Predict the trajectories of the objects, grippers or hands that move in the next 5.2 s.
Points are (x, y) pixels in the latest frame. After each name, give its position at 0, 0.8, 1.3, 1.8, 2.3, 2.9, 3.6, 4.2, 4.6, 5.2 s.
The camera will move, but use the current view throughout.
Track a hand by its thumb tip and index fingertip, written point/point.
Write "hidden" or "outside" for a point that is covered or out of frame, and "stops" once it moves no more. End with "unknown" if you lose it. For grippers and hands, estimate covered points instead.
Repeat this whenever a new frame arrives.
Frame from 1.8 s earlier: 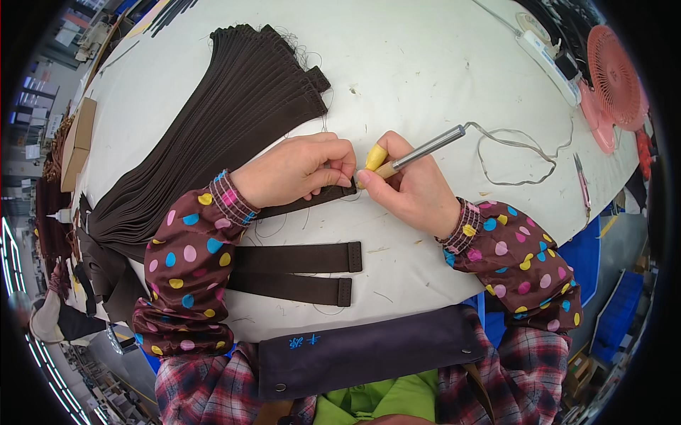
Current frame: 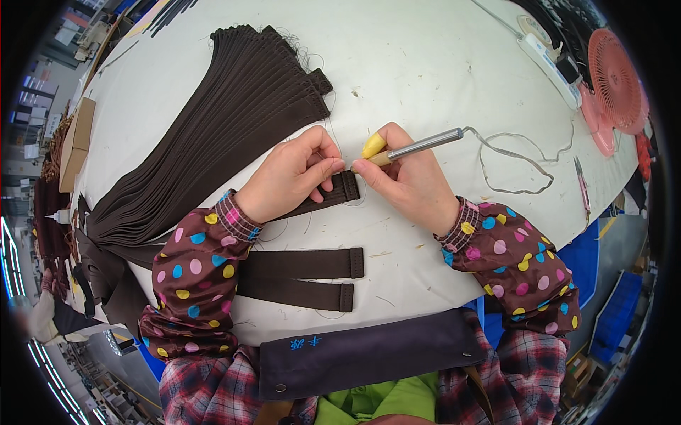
soldering iron with silver handle: (410, 150) (427, 142) (414, 146) (412, 146) (431, 139) (396, 178) (391, 177) (406, 167) (405, 167) (412, 168)
dark brown webbing strap: (298, 205) (304, 205) (304, 204) (302, 205) (304, 202) (313, 197) (300, 204) (299, 265) stops
dark brown webbing strap: hidden hidden hidden hidden hidden hidden hidden hidden (307, 165) (319, 175)
left hand: (340, 163)/(331, 164) (348, 164)/(340, 164) (340, 152)/(334, 157) (337, 153)/(332, 155) (330, 180)/(326, 165) (343, 199)/(327, 177) (277, 151)/(295, 138) (336, 207)/(336, 198) (320, 175)/(319, 145) (339, 186)/(339, 165)
right hand: (358, 165)/(377, 156) (373, 152)/(389, 151) (360, 161)/(380, 153) (359, 162)/(380, 153) (374, 149)/(390, 146) (364, 163)/(366, 143) (350, 177)/(358, 157) (369, 156)/(376, 139) (374, 152)/(376, 137) (379, 145)/(376, 125)

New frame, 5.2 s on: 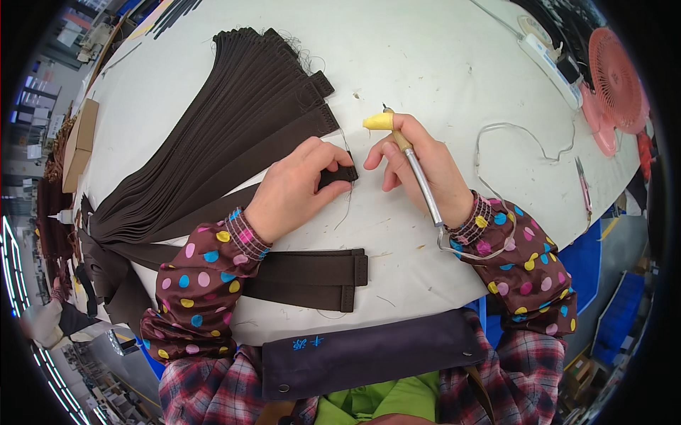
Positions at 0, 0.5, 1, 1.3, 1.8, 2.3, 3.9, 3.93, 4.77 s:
soldering iron with silver handle: (416, 169) (427, 166) (395, 176) (434, 141) (435, 159) (420, 139) (415, 142) stops
left hand: (344, 187)/(344, 166) (337, 191)/(330, 182) (339, 192)/(331, 165) (349, 193)/(343, 156) (342, 180)/(333, 173) (342, 178)/(332, 170) (342, 178)/(333, 173) (342, 178)/(333, 173) (337, 187)/(333, 180)
right hand: (384, 146)/(380, 126) (386, 143)/(373, 134) (368, 174)/(369, 148) (403, 131)/(414, 103) (389, 140)/(385, 128) (372, 158)/(385, 155) (368, 163)/(380, 155) (369, 163)/(379, 155) (364, 168)/(378, 156)

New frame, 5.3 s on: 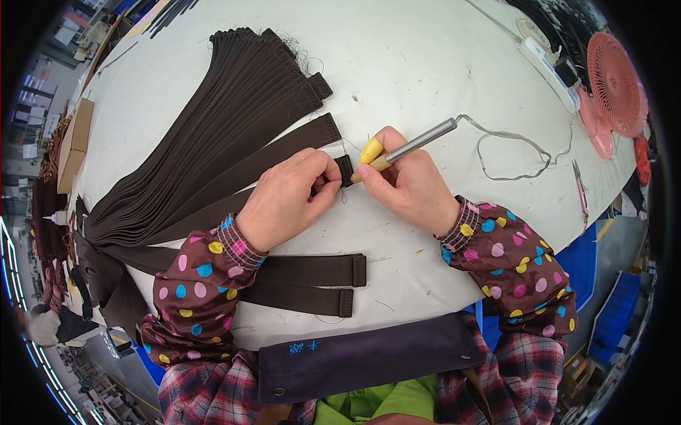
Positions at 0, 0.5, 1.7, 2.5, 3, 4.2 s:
soldering iron with silver handle: (406, 149) hidden (409, 132) stops

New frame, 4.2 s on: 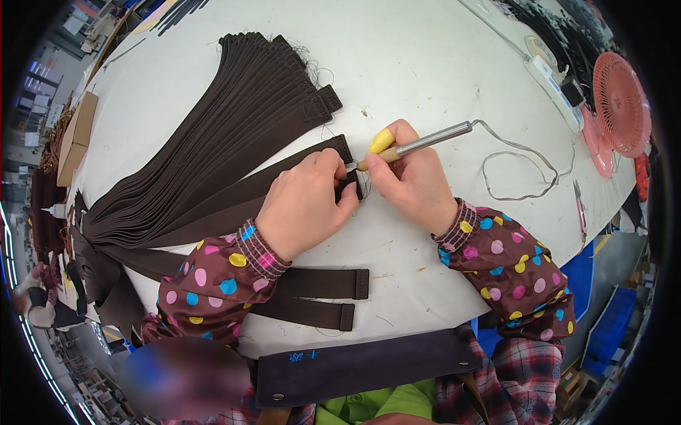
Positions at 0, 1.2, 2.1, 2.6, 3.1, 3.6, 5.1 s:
soldering iron with silver handle: (415, 146) (406, 147) (431, 181) (421, 164) (416, 165) (416, 166) (420, 161)
dark brown webbing strap: (333, 189) hidden (324, 191) (325, 193) (326, 193) (326, 194) (324, 201)
right hand: (367, 162)/(382, 154) (361, 164)/(376, 153) (395, 159)/(392, 144) (367, 180)/(381, 172) (365, 183)/(384, 172) (368, 182)/(383, 175) (369, 179)/(387, 171)

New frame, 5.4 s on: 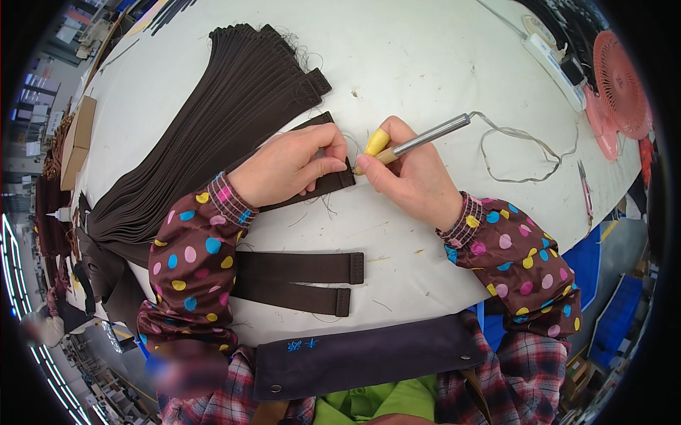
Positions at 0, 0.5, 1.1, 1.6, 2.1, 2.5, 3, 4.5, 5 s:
soldering iron with silver handle: (415, 142) (409, 144) (407, 145) (425, 136) (422, 138) (416, 137) (411, 141) (391, 168) (402, 154)
dark brown webbing strap: (317, 186) (321, 191) (322, 190) (322, 192) (324, 191) (324, 189) (325, 188) (316, 187) (318, 165)
left hand: (342, 169)/(333, 164) (337, 160)/(329, 159) (338, 160)/(330, 159) (347, 172)/(334, 160) (342, 161)/(331, 157) (339, 161)/(329, 165) (341, 157)/(332, 164) (321, 160)/(306, 145) (322, 165)/(315, 155)
right hand: (359, 162)/(379, 155) (355, 158)/(375, 151) (353, 158)/(376, 150) (367, 144)/(387, 141) (365, 147)/(384, 146) (361, 149)/(381, 145) (357, 154)/(376, 148) (360, 162)/(360, 141) (360, 147)/(367, 122)

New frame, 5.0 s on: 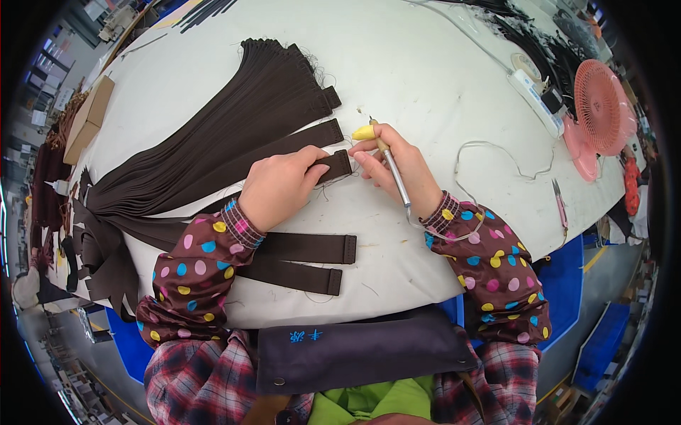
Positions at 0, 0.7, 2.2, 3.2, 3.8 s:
soldering iron with silver handle: (394, 168) (373, 165) (422, 148) (418, 158) (342, 130)
dark brown webbing strap: (321, 170) (317, 202) (303, 265) stops
dark brown webbing strap: (294, 145) (294, 145) (310, 151) hidden hidden
fanned bundle of dark brown straps: (233, 123) (233, 123) (255, 140) (227, 153) (226, 151)
left hand: (324, 170)/(319, 162) (323, 192)/(327, 187) (242, 126)/(238, 114) (347, 158)/(338, 104) (316, 171)/(315, 141)
right hand: (359, 158)/(366, 139) (358, 163)/(361, 139) (405, 138)/(412, 128) (394, 146)/(400, 126) (319, 114)/(333, 92)

